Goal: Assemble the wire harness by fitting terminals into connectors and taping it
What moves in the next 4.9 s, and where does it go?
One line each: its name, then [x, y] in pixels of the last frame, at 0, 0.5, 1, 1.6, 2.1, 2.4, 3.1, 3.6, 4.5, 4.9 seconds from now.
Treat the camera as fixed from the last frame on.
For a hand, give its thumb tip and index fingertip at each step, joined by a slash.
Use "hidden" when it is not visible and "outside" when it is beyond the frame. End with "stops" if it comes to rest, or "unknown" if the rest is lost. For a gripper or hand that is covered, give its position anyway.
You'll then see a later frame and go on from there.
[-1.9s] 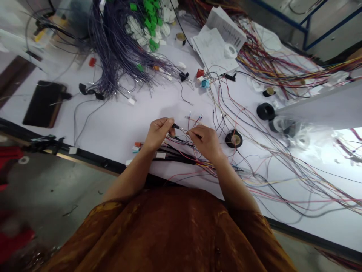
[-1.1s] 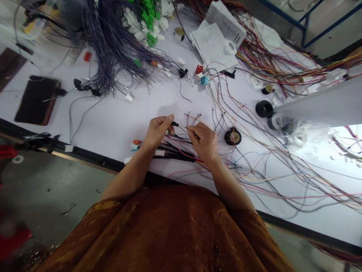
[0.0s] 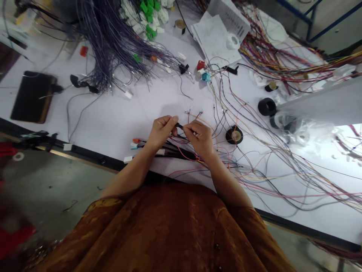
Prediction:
wire harness with black taped branches: [191, 154] [185, 155] [183, 157] [190, 157] [189, 155] [190, 154] [190, 155] [194, 159] [193, 162] [191, 161]
small black connector: [178, 125] [164, 121] [153, 123] [170, 107] [173, 105] [174, 105] [170, 107] [167, 106] [158, 109] [162, 105]
black tape roll with tan core: [234, 136] [234, 136] [234, 136] [234, 136] [234, 136] [234, 136] [234, 136] [234, 136] [208, 137] [193, 138]
left hand: [179, 116]/[176, 131] [163, 107]/[168, 110] [160, 110]/[159, 109] [188, 126]/[187, 128] [188, 129]/[185, 135] [189, 129]/[187, 133] [186, 129]/[183, 135] [185, 133]/[183, 133] [179, 133]/[174, 136] [181, 129]/[179, 132]
right hand: [185, 129]/[182, 133] [172, 124]/[171, 131] [171, 137]/[170, 139] [188, 136]/[186, 142] [170, 104]/[172, 109] [172, 104]/[174, 108] [181, 116]/[180, 116] [190, 141]/[190, 147] [219, 130]/[218, 128] [196, 126]/[192, 131]

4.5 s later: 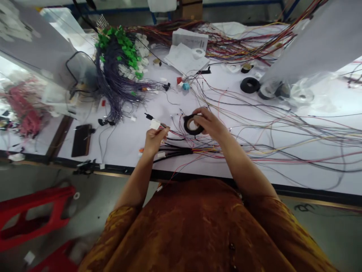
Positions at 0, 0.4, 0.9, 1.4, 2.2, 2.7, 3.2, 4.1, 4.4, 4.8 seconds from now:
wire harness with black taped branches: [189, 150] [188, 149] [190, 148] [186, 146] [187, 145] [190, 143] [195, 145] [192, 144] [194, 145] [189, 144]
small black connector: [149, 116] [151, 113] [162, 118] [148, 110] [153, 101] [143, 116] [204, 163] [164, 93] [197, 146] [185, 163]
black tape roll with tan core: [193, 125] [183, 130] [180, 127] [177, 127] [178, 129] [193, 127] [181, 126] [180, 132] [180, 126] [185, 122]
left hand: [169, 129]/[168, 134] [170, 126]/[171, 129] [178, 131]/[177, 132] [173, 123]/[176, 128] [180, 120]/[178, 125] [175, 123]/[175, 127] [188, 142]/[190, 142] [187, 124]/[183, 130] [189, 135]/[188, 136] [184, 135]/[185, 137]
right hand: [197, 115]/[197, 114] [179, 119]/[180, 125] [178, 125]/[180, 125] [183, 143]/[181, 138] [180, 150]/[178, 140] [193, 127]/[195, 119] [184, 124]/[189, 123] [179, 145]/[181, 133] [190, 127]/[188, 126] [187, 121]/[184, 113]

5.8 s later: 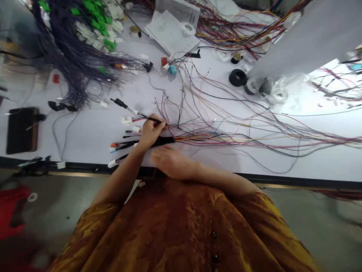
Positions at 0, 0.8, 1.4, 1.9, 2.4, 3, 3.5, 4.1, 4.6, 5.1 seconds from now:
wire harness with black taped branches: [173, 139] [173, 141] [173, 142] [175, 145] stops
small black connector: [119, 103] [123, 110] [130, 120] stops
black tape roll with tan core: [203, 118] [240, 106] stops
light blue connector: [172, 70] [172, 70] [172, 70] [172, 70] [172, 70] [190, 58] [233, 5] [171, 118] [144, 110] [153, 114]
left hand: [166, 123]/[163, 123] [158, 120]/[157, 122] [157, 123]/[159, 123] [153, 100]/[154, 108] unknown

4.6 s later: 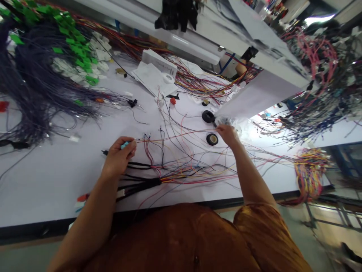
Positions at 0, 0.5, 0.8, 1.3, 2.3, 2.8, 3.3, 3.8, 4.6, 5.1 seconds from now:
light blue connector: [124, 145] [135, 149] [132, 151] [133, 150] [133, 156] [133, 155] [130, 155] [131, 152] [127, 149] [128, 149]
left hand: [138, 143]/[133, 142] [137, 141]/[141, 142] [131, 141]/[139, 142] [130, 144]/[135, 144] [133, 144]/[139, 148] [132, 144]/[140, 142] [130, 143]/[138, 144] [128, 142]/[134, 143] [118, 137]/[129, 144] [119, 139]/[130, 144]
right hand: [216, 130]/[214, 130] [207, 145]/[204, 140] [145, 159]/[140, 160] [151, 163]/[148, 165] [145, 145]/[145, 146] [146, 151]/[142, 151] [151, 155]/[151, 156] [152, 157]/[151, 157] [134, 154]/[134, 157] [134, 155]/[134, 158]

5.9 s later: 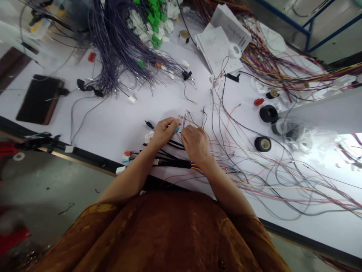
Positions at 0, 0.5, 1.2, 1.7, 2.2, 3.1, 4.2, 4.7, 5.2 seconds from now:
light blue connector: [177, 129] [179, 131] [180, 132] [180, 132] [182, 130] [181, 132] [180, 132] [170, 129] [170, 129]
left hand: [179, 120]/[181, 126] [181, 123]/[180, 130] [183, 126]/[183, 131] [184, 123]/[184, 130] [184, 122]/[185, 126] [185, 124]/[185, 129] [183, 121]/[183, 128] [174, 111]/[173, 126] [174, 113]/[175, 126]
right hand: [182, 133]/[181, 137] [182, 134]/[180, 140] [183, 136]/[186, 139] [183, 136]/[184, 141] [185, 135]/[188, 140] [185, 135]/[185, 140] [188, 136]/[186, 141] [205, 146]/[203, 147] [195, 139]/[194, 140]

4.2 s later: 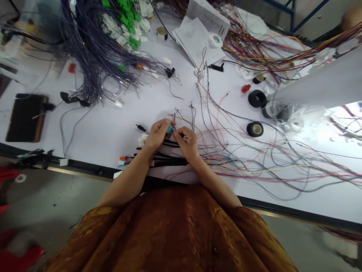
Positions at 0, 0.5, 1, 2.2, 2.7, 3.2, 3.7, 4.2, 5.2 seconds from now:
light blue connector: [170, 129] [159, 127] [161, 127] [164, 125] [164, 124] [164, 124] [169, 128] stops
left hand: [171, 118]/[173, 125] [161, 109]/[162, 124] [161, 111]/[165, 124] [163, 112]/[169, 122] [162, 112]/[168, 121] [162, 111]/[168, 120] [170, 117]/[172, 124] [166, 115]/[171, 122] [169, 117]/[173, 124]
right hand: [178, 131]/[177, 136] [198, 139]/[196, 141] [187, 133]/[186, 135] [193, 115]/[193, 119] [181, 124]/[183, 129] [175, 130]/[176, 136] [175, 131]/[177, 136] [172, 127]/[174, 130] [172, 132]/[173, 138]

